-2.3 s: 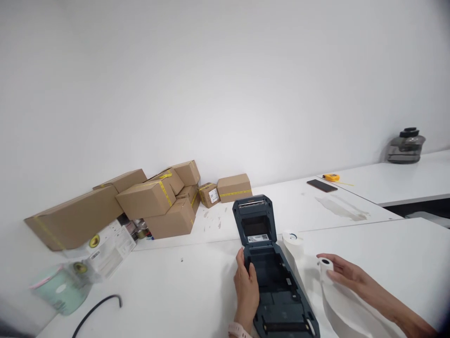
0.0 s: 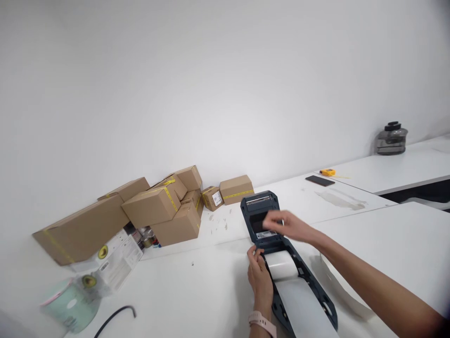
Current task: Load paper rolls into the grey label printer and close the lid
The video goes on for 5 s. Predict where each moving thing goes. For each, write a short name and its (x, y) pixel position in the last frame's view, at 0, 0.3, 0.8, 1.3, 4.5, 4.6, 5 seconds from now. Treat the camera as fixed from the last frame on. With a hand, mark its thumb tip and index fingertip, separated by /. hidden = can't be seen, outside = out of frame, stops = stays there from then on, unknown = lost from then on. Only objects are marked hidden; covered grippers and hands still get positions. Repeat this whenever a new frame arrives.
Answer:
grey label printer: (285, 268) (283, 265) (294, 281) stops
left hand: (258, 254)/(257, 247) (259, 254)/(259, 249) (249, 274)/(248, 265) (280, 283)/(260, 277) (274, 302)/(263, 289) (276, 302)/(265, 288) (272, 304)/(262, 289)
right hand: (263, 223)/(263, 229) (263, 187)/(257, 191) (310, 274)/(294, 267) (316, 285)/(312, 271) (316, 299)/(298, 276) (325, 294)/(308, 268) (327, 292)/(314, 267)

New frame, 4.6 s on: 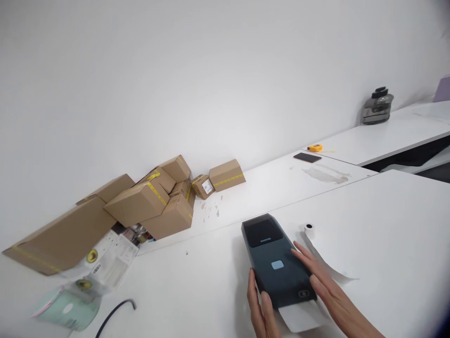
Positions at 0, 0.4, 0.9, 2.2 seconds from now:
grey label printer: (276, 261) (275, 261) (273, 260) (266, 247)
left hand: (259, 287)/(252, 271) (257, 288)/(250, 272) (233, 235)/(233, 229) (249, 236)/(241, 227)
right hand: (306, 273)/(291, 250) (308, 270)/(297, 246) (270, 214)/(262, 196) (281, 261)/(260, 243)

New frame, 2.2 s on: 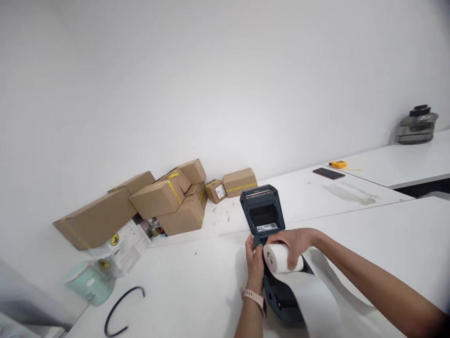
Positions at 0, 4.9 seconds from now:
large white paper roll: (283, 258) (299, 225)
right hand: (293, 273)/(271, 253) (262, 181)/(257, 180)

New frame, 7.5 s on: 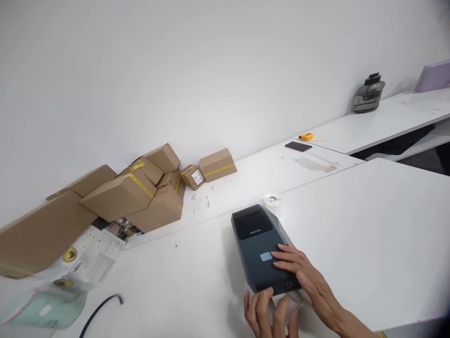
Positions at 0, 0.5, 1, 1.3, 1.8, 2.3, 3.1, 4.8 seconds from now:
grey label printer: (264, 252) (263, 252) (263, 249) (266, 255) (263, 241) stops
right hand: (296, 275)/(276, 266) (276, 271)/(264, 260) (290, 272)/(280, 244) (273, 231)/(264, 206) (237, 165)/(235, 160) (252, 220)/(251, 226) (266, 248)/(261, 243) (270, 214)/(253, 201)

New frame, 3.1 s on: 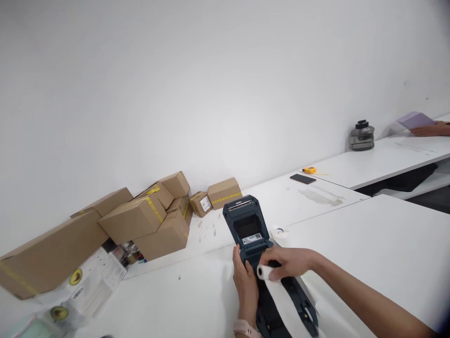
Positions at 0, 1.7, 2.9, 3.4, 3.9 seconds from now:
large white paper roll: (280, 236) (276, 238) (266, 273) stops
small white paper roll: (266, 272) hidden (307, 254) stops
left hand: (245, 261)/(237, 246) (246, 259)/(236, 248) (246, 259)/(240, 250) (250, 262)/(250, 257) (254, 267)/(249, 256)
right hand: (275, 281)/(270, 276) (276, 242)/(261, 229) (268, 293)/(248, 262) (268, 293)/(248, 263) (248, 200)/(243, 194)

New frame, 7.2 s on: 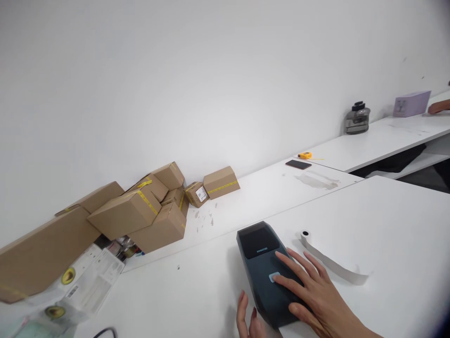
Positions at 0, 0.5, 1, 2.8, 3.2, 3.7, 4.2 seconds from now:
grey label printer: (271, 272) (273, 274) (272, 271) (267, 263) (265, 259) (265, 255) (265, 254)
large white paper roll: hidden hidden hidden (263, 259) (266, 260) (293, 212) (285, 219)
right hand: (287, 304)/(271, 278) (301, 296)/(286, 266) (315, 289)/(299, 261) (269, 277)/(250, 253) (271, 273)/(255, 257) (303, 214)/(276, 198) (287, 222)/(280, 209)

